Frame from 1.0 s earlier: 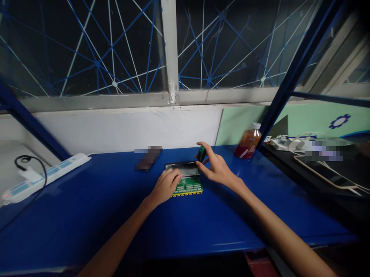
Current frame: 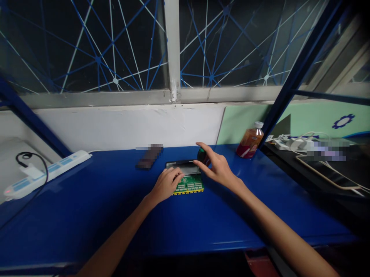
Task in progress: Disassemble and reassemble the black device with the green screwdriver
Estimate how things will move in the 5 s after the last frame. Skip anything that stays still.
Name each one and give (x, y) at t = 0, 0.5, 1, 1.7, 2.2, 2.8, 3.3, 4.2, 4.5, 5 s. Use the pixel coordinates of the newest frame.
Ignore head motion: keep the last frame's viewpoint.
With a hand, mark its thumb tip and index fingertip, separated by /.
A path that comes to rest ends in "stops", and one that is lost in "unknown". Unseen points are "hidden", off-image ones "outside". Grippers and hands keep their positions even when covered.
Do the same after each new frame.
green and black screwdriver: (201, 156) (202, 155) (203, 155) (204, 155) (210, 151) (206, 156) (207, 157) (182, 152) (176, 154) (176, 155)
left hand: (183, 174)/(180, 181) (183, 174)/(180, 181) (181, 172)/(180, 180) (181, 173)/(180, 180) (179, 167)/(176, 177) (178, 164)/(176, 174) (178, 163)/(177, 174) (178, 172)/(183, 170) (176, 172)/(179, 172) (177, 173)/(178, 174)
right hand: (198, 162)/(197, 144) (200, 161)/(200, 143) (200, 161)/(200, 143) (201, 161)/(200, 143) (204, 154)/(214, 142) (200, 159)/(213, 150) (200, 161)/(213, 151) (178, 159)/(177, 141) (173, 161)/(169, 143) (173, 163)/(167, 146)

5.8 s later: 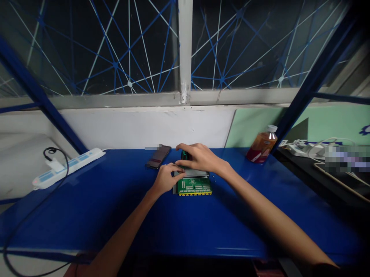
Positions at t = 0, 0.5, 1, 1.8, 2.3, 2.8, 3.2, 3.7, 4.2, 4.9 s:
right hand: (179, 162)/(176, 152) (184, 163)/(175, 150) (185, 161)/(174, 149) (181, 162)/(177, 150) (183, 162)/(175, 149) (183, 162)/(174, 151) (185, 163)/(174, 152) (180, 163)/(176, 150) (187, 161)/(177, 150) (180, 160)/(182, 153)

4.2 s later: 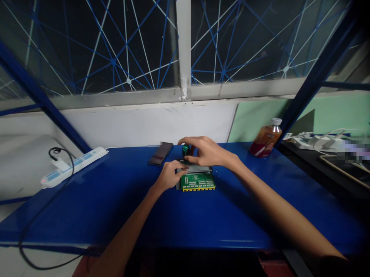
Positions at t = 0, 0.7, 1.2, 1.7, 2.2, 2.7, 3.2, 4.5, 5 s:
green and black screwdriver: (187, 152) (186, 151) (187, 152) (186, 153) (202, 140) (228, 158) (227, 160) (225, 157) (225, 157)
black device base with green circuit board: (197, 181) (197, 181) (197, 181) (197, 181) (197, 181) (197, 181) (197, 182) (199, 171) (201, 162)
left hand: (187, 171)/(189, 171) (188, 171)/(190, 172) (188, 172)/(190, 172) (188, 171)/(189, 173) (183, 167)/(188, 164) (176, 172)/(179, 172) (178, 174)/(180, 173) (180, 166)/(181, 168) (186, 166)/(184, 173)
right hand: (190, 157)/(179, 146) (182, 156)/(183, 149) (177, 155)/(187, 152) (181, 159)/(184, 152) (195, 139)/(197, 132) (221, 159)/(223, 154) (222, 159)/(226, 153) (219, 178)/(219, 177) (217, 156)/(217, 163)

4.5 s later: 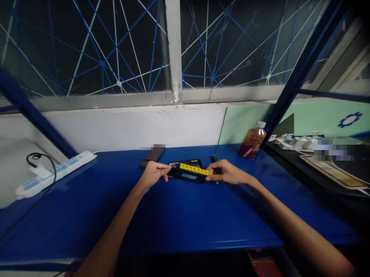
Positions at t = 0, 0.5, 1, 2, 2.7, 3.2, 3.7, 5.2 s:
black device base with green circuit board: (190, 173) (192, 165) (189, 167) (186, 172) (186, 173) (185, 172) (184, 173) (185, 176)
black metal device cover: (191, 162) (191, 162) (191, 162) (191, 162) (191, 162) (184, 162) (184, 162) (185, 167)
left hand: (171, 169)/(173, 171) (176, 169)/(175, 176) (177, 178)/(173, 182) (175, 180)/(169, 184) (174, 180)/(168, 184) (180, 183)/(176, 167) (175, 184)/(173, 166) (171, 187)/(173, 171)
right hand: (208, 180)/(209, 179) (207, 158)/(207, 165) (198, 177)/(198, 162) (196, 180)/(199, 166) (195, 180)/(198, 167) (200, 181)/(199, 164) (198, 181)/(199, 165) (200, 187)/(199, 170)

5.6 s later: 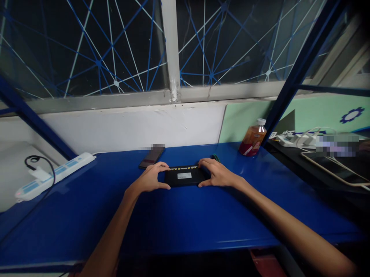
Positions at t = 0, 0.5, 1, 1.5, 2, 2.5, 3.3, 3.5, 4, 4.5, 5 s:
left hand: (170, 188)/(172, 170) (171, 187)/(171, 170) (170, 187)/(170, 171) (171, 185)/(170, 171) (170, 185)/(171, 169) (170, 186)/(172, 170) (179, 193)/(179, 173) (184, 192)/(182, 174) stops
right hand: (199, 187)/(199, 169) (199, 187)/(199, 169) (199, 187)/(199, 169) (199, 186)/(199, 169) (199, 185)/(198, 169) (197, 186)/(195, 168) (197, 190)/(196, 172) (194, 191)/(193, 170) (192, 190)/(192, 170) (192, 191)/(192, 171) (198, 192)/(197, 168)

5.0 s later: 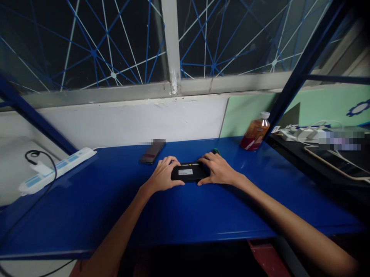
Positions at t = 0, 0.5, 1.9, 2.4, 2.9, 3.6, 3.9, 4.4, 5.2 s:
green and black screwdriver: (216, 152) (216, 152) (216, 152) (223, 156) (228, 144) (221, 148) (222, 147) (221, 147) (236, 137)
left hand: (185, 184)/(181, 168) (185, 184)/(181, 167) (181, 183)/(181, 165) (183, 182)/(183, 164) (204, 181)/(202, 164) (205, 177)/(206, 169) (205, 176)/(203, 175) (203, 171)/(203, 173) (205, 182)/(204, 159)
right hand: (199, 186)/(198, 162) (199, 186)/(197, 162) (209, 156)/(211, 149) (213, 156)/(218, 153) (217, 147)/(220, 145) (218, 144)/(222, 142) (217, 144)/(221, 143) (217, 145)/(221, 144) (226, 138)/(231, 138)

